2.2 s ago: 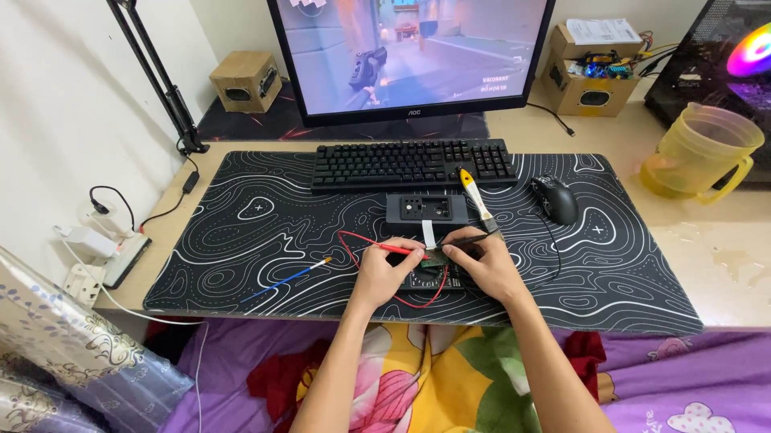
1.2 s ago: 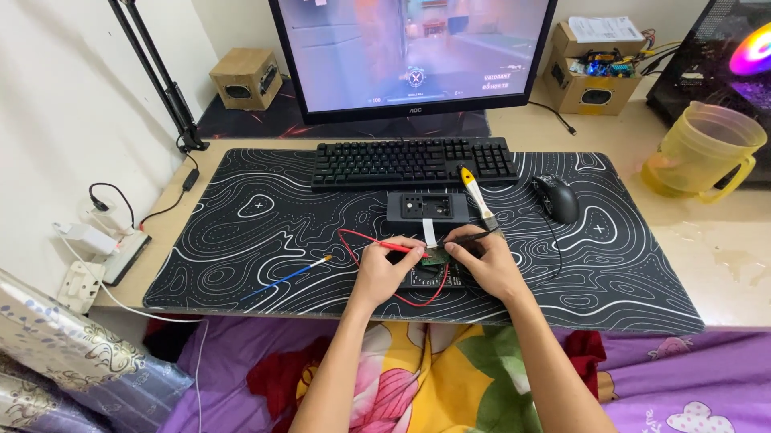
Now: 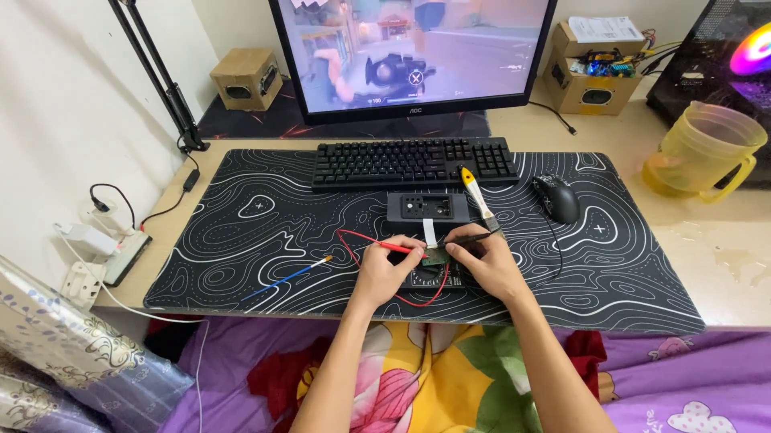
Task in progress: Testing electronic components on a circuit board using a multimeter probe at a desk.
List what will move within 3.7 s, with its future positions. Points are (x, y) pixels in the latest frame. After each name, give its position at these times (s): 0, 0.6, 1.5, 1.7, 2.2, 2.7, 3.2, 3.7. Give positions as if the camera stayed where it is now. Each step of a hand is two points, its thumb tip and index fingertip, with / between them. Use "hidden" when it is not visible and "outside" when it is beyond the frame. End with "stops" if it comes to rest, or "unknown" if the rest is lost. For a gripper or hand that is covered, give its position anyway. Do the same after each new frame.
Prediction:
right hand: (448, 247)/(445, 238) (449, 246)/(445, 238) (449, 248)/(446, 240) (448, 246)/(446, 239) (448, 245)/(444, 238) (450, 243)/(447, 237) (533, 208)/(534, 183) (549, 215)/(566, 189)

